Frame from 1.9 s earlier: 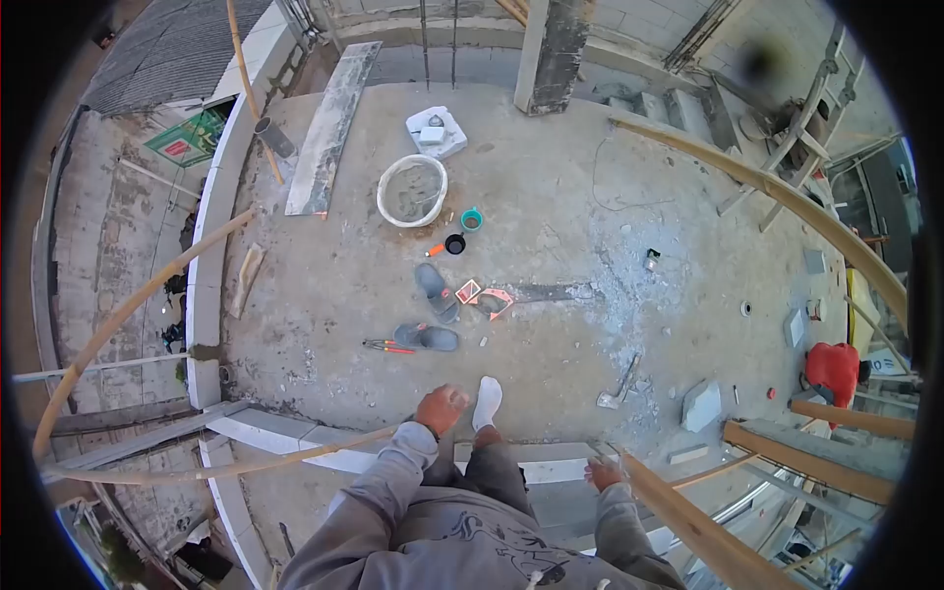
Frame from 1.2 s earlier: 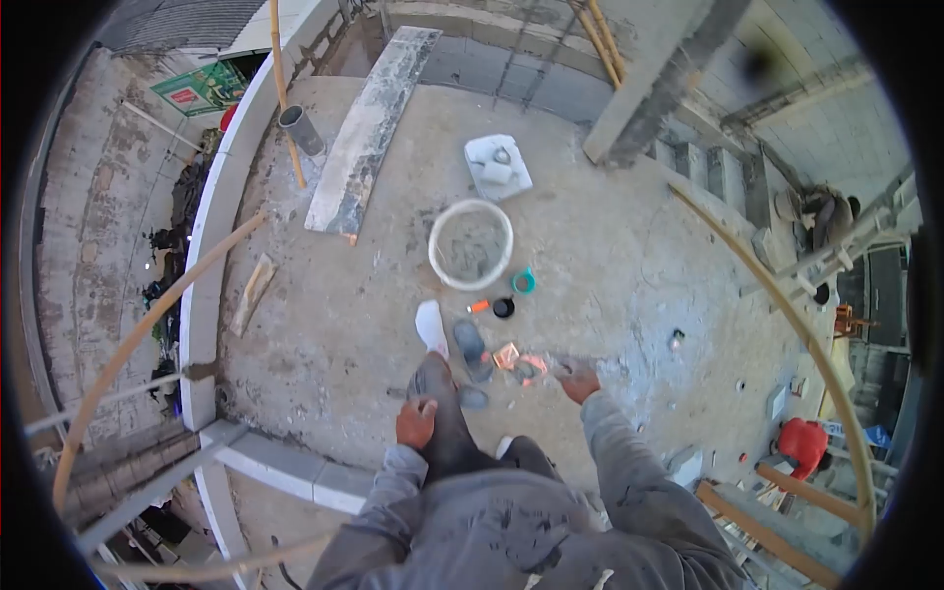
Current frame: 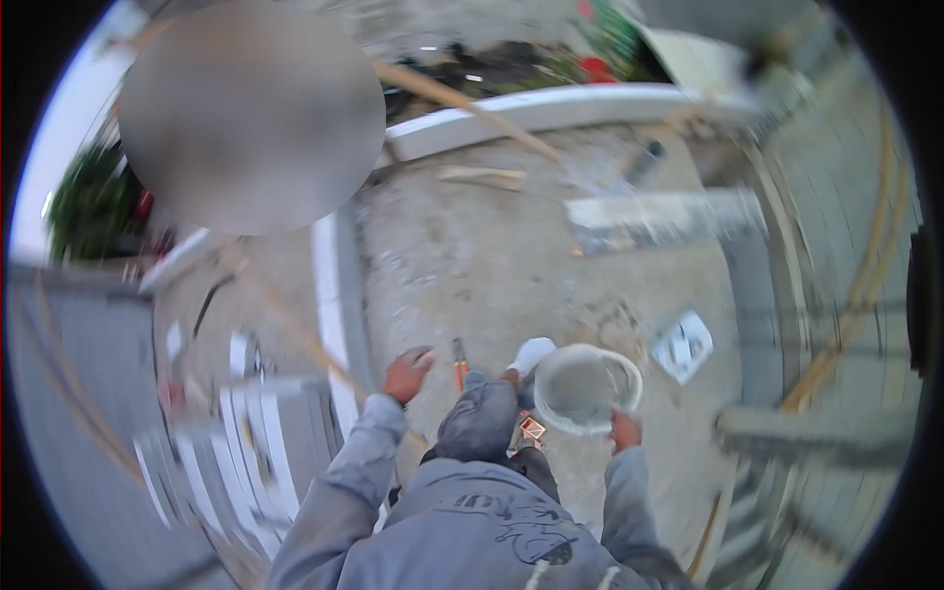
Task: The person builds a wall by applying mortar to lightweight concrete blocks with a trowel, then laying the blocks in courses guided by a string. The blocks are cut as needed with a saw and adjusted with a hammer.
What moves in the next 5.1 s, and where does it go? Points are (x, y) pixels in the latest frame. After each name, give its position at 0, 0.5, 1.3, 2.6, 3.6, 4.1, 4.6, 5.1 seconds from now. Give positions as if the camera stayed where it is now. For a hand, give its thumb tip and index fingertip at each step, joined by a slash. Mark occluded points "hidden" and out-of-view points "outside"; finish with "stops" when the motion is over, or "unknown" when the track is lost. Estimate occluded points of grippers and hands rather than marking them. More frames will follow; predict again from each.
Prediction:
white mortar bucket: (587, 389) (543, 482) (330, 495) (249, 289) (287, 238) stops
left hand: (431, 356)/(429, 352) (373, 543)/(374, 541) (296, 531)/(302, 529) (167, 364)/(174, 368) (178, 311)/(183, 316) (162, 267)/(165, 273) (176, 257)/(181, 258) (187, 249)/(190, 251)
right hand: (615, 403)/(611, 414) (567, 474)/(564, 484) (276, 508)/(289, 519) (219, 298)/(228, 294) (258, 256)/(268, 254) (219, 303)/(222, 311) (207, 314)/(216, 321) (197, 346)/(205, 353)

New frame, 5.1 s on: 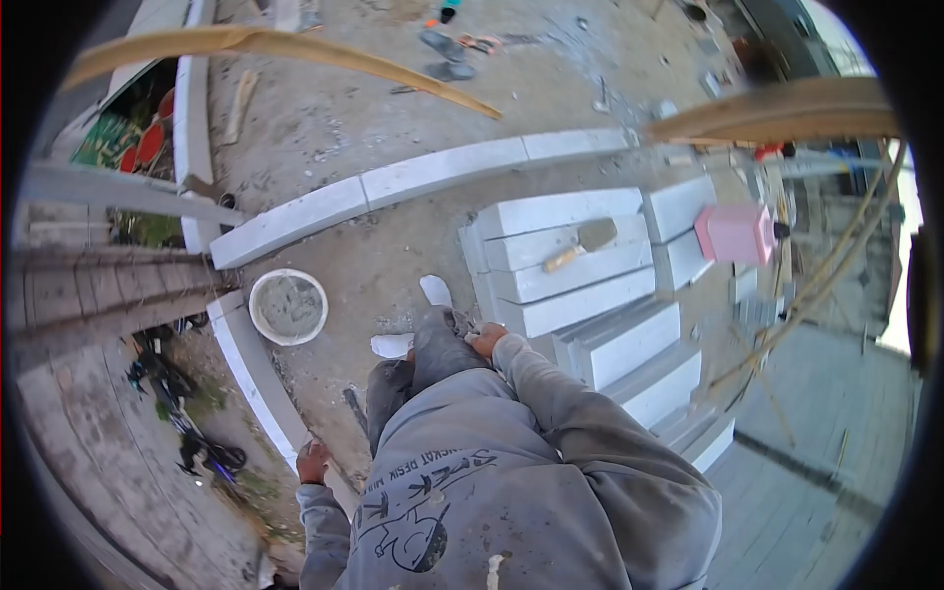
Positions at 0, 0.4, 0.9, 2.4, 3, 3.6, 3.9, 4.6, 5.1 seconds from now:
wooden-handled trowel: (581, 245) (581, 245) (571, 231) (288, 297) (288, 296) (290, 321) (299, 318) (278, 302) (288, 309)
left hand: (312, 441)/(316, 440) (314, 367)/(298, 364) (337, 350)/(307, 344) (262, 340)/(268, 333) stops
right hand: (467, 340)/(474, 333) (544, 283)/(545, 281) (558, 244)/(562, 245) (313, 302)/(311, 295) (310, 301)/(307, 291) (292, 330)/(295, 328) (307, 327)/(311, 320) (290, 293)/(287, 288) (297, 309)/(297, 306)

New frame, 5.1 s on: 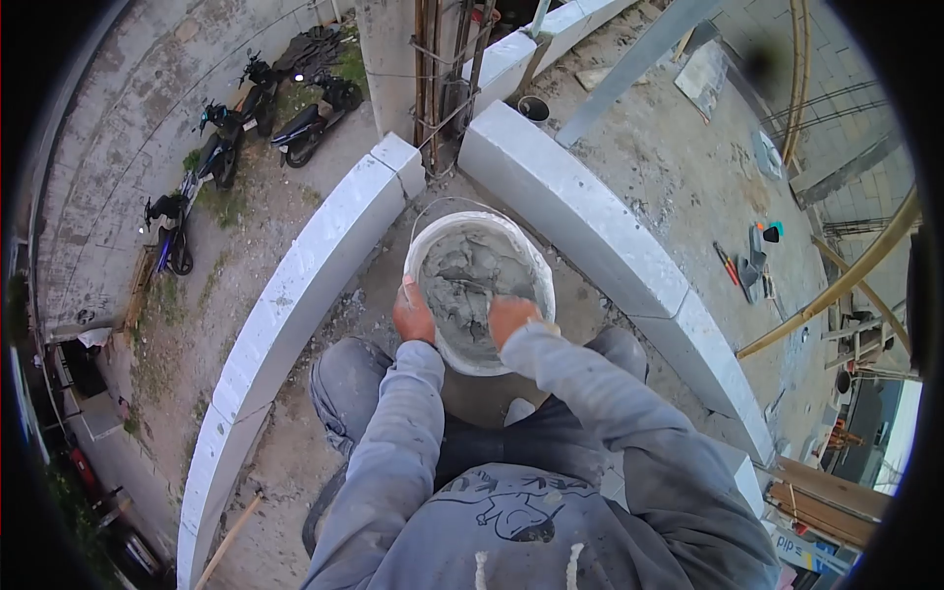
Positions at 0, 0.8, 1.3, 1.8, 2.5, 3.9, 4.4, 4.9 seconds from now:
wooden-handled trowel: (485, 298) (491, 294) (525, 276) (511, 311) (472, 343) (471, 312) (485, 348) (467, 312)
right hand: (499, 316)/(500, 312) (498, 320)/(502, 318) (554, 307)/(554, 294) (517, 378)/(526, 360) (456, 360)/(456, 355) (465, 297)/(468, 299) (481, 365)/(487, 373) (457, 320)/(452, 308)

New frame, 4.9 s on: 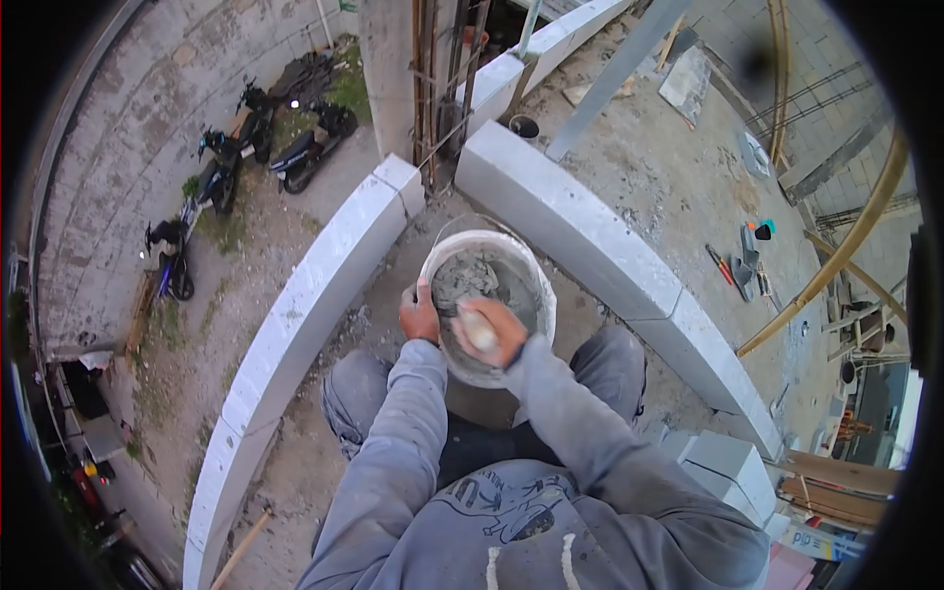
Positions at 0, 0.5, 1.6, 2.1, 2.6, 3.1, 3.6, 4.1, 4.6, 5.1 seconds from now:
wooden-handled trowel: (470, 316) (515, 360) (542, 314) (490, 326) (504, 333) (525, 324) (526, 329) (506, 337) (496, 318) (536, 341)
right hand: (462, 323)/(456, 313) (514, 388)/(521, 394) (563, 366)/(570, 361) (499, 370)/(506, 370) (518, 386)/(521, 386) (537, 368)/(549, 345) (542, 375)/(548, 358) (538, 388)/(541, 376) (521, 358)/(523, 338) (556, 380)/(563, 360)

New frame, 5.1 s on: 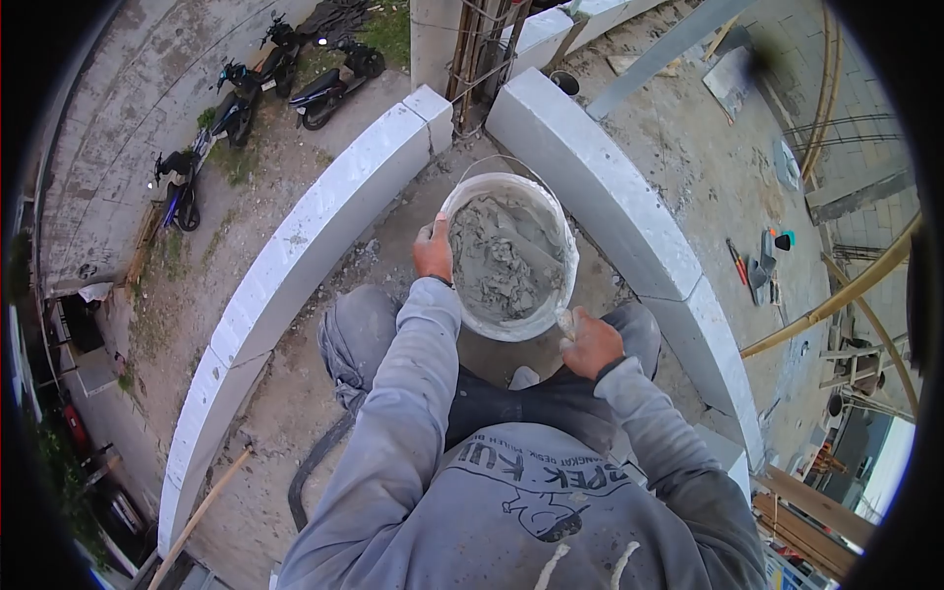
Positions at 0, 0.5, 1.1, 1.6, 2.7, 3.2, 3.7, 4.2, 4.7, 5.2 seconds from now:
wooden-handled trowel: (555, 298) (501, 316) (524, 300) (525, 333) (603, 250) (599, 163) (564, 90) (598, 150) (632, 202) (659, 251)
right hand: (569, 343)/(579, 322) (514, 363)/(522, 344) (529, 336)/(538, 317) (540, 375)/(541, 360) (608, 309)/(607, 311) (624, 227)/(625, 206) (588, 126)/(588, 121) (611, 188)/(613, 184) (644, 240)/(647, 232) (662, 293)/(668, 284)

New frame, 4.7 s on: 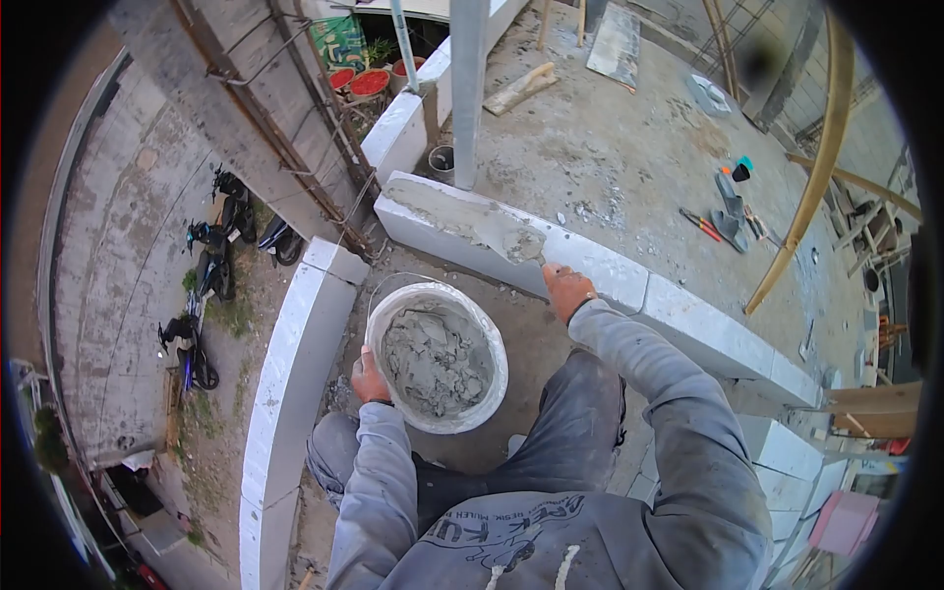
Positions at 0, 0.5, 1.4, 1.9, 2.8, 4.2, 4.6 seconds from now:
wooden-handled trowel: (528, 252) (583, 281) (581, 303) (518, 281) (642, 309) (645, 330) (593, 313)
right hand: (556, 283)/(557, 273) (604, 320)/(607, 308) (572, 350)/(578, 339) (509, 316)/(527, 305) (628, 331)/(623, 336) (653, 377)/(665, 366) (595, 322)/(583, 337)

